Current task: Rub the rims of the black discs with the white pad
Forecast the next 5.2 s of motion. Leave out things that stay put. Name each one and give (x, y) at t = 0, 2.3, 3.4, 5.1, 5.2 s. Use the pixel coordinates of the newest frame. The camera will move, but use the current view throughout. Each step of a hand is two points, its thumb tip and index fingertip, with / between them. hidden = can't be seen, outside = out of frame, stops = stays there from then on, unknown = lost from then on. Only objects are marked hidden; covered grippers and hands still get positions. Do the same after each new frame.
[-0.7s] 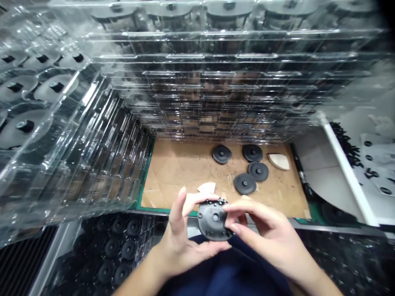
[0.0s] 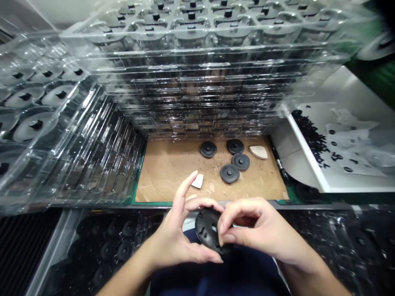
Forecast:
black disc: hidden (348, 83) (161, 185) (177, 191) (175, 188)
white wedge-shaped pad: (197, 181) (197, 181) (193, 193) (169, 168) (194, 160)
right hand: (219, 242)/(220, 233) (320, 100)/(324, 85) (191, 190)/(187, 186) (178, 168)/(168, 170) (191, 162)/(186, 160)

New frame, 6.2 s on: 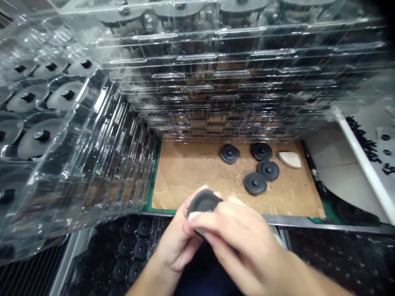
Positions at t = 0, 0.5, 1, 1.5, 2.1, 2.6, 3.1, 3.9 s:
black disc: (204, 206) (211, 219) (194, 195) (195, 200) (202, 209) (198, 198) (187, 190) (196, 202)
white wedge-shaped pad: (194, 218) (223, 182) (216, 192) (201, 216) (214, 226) (203, 215) (213, 211) (235, 214)
left hand: (204, 215)/(207, 190) (199, 225)/(213, 190) (184, 195)/(189, 179) (203, 207)/(200, 184) (196, 223)/(198, 184) (199, 208)/(189, 178) (176, 194)/(181, 174) (197, 221)/(191, 177)
right hand: (214, 223)/(195, 218) (227, 181)/(212, 179) (220, 192)/(214, 185) (196, 212)/(184, 216) (218, 227)/(201, 225) (220, 220)/(201, 211) (216, 206)/(210, 205) (238, 210)/(227, 211)

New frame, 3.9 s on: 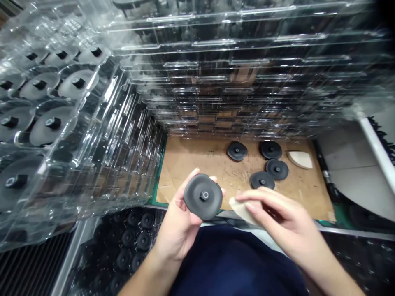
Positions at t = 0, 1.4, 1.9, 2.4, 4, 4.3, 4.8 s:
black disc: (203, 197) (215, 198) (224, 208) hidden (220, 224) (199, 199) (199, 206)
white wedge-shaped pad: (243, 210) (227, 221) (240, 196) (223, 182) hidden (222, 200) (210, 236)
left hand: (204, 216)/(198, 171) (226, 217)/(216, 178) (219, 233)/(218, 181) unknown
right hand: (246, 207)/(234, 207) (218, 211)/(204, 210) (253, 208)/(233, 203) (234, 189)/(216, 188) (232, 202)/(206, 204) (223, 195)/(217, 193) (207, 221)/(190, 216)

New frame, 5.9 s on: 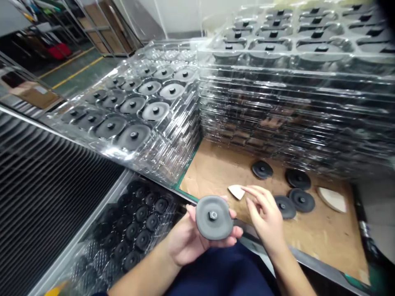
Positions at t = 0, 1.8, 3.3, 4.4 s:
black disc: (214, 218) (111, 295) hidden hidden
black disc: hidden hidden (298, 243) (217, 183)
white wedge-shaped pad: (236, 192) (237, 190) (237, 190) (243, 181)
left hand: (193, 206)/(225, 201) (103, 281)/(100, 274) (268, 246)/(294, 224) (215, 185)/(218, 174)
right hand: (247, 198)/(240, 190) (193, 282)/(193, 280) (300, 264)/(267, 222) (238, 180)/(232, 174)

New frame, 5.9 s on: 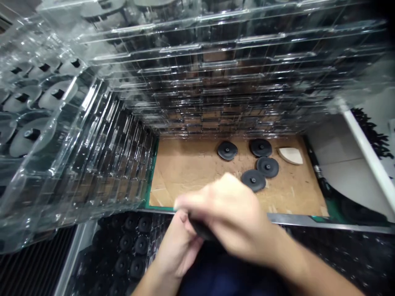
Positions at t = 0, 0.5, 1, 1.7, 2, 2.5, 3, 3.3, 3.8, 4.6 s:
black disc: (202, 226) (196, 196) (200, 200) (203, 198) (196, 191) (191, 187) (199, 187) (204, 191) (203, 198) (214, 200)
white wedge-shaped pad: (179, 204) (220, 186) (194, 212) (227, 204) (217, 182) (217, 173) (193, 197) (247, 205) (233, 252) (248, 210)
left hand: (199, 208)/(207, 187) (192, 201)/(194, 179) (207, 213)/(201, 185) (195, 201)/(196, 177) (182, 197)/(192, 174) (182, 191)/(187, 172) (202, 202)/(198, 177) (211, 206)/(202, 172) (214, 212)/(203, 175) (210, 205)/(213, 184)
right hand: (203, 196)/(184, 196) (215, 189)/(207, 183) (205, 208)/(189, 199) (232, 202)/(218, 199) (222, 185)/(215, 177) (219, 174)/(214, 167) (208, 200)/(192, 198) (244, 204)/(233, 197) (228, 234)/(217, 239) (243, 213)/(231, 205)

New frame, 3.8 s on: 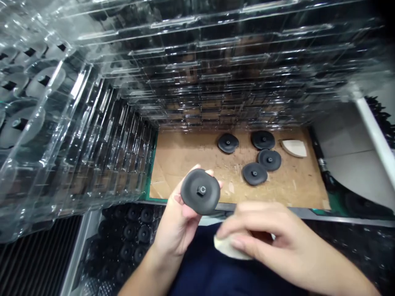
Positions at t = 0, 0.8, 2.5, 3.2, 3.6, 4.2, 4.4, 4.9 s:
black disc: (201, 192) (212, 194) (209, 194) (210, 214) (202, 200) (205, 211) (212, 213) (212, 224)
white wedge-shaped pad: (231, 246) (246, 203) (205, 215) (214, 182) (207, 189) (198, 196) (204, 193) hidden
left hand: (211, 206)/(201, 168) (207, 200)/(211, 178) (221, 213)/(211, 178) (210, 229)/(215, 187) (187, 201)/(203, 183) (208, 207)/(209, 181) (215, 210)/(211, 184) (216, 221)/(218, 193)
right hand: (226, 228)/(214, 233) (242, 207)/(229, 198) (212, 213)/(196, 212) (236, 184)/(217, 182) (221, 202)/(214, 190) (222, 201)/(206, 193) (214, 203)/(197, 197) (221, 210)/(199, 215)

